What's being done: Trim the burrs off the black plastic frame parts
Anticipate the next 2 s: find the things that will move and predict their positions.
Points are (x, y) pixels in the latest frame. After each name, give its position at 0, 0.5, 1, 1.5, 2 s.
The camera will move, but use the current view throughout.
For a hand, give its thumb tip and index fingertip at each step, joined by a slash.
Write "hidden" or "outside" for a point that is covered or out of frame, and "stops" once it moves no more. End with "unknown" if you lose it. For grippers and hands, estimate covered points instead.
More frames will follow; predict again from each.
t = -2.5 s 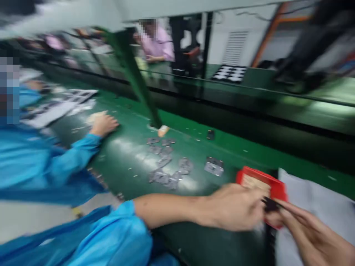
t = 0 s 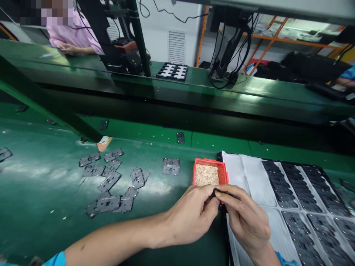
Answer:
black plastic frame part: (215, 194) (216, 197) (215, 192) (208, 190) (209, 205)
left hand: (218, 201)/(214, 209) (218, 204)/(215, 213) (211, 194)/(205, 201) (201, 186)/(197, 197) (201, 196)/(202, 209)
right hand: (227, 200)/(216, 196) (229, 203)/(217, 200) (228, 191)/(223, 191) (225, 193)/(218, 181) (215, 209)/(211, 208)

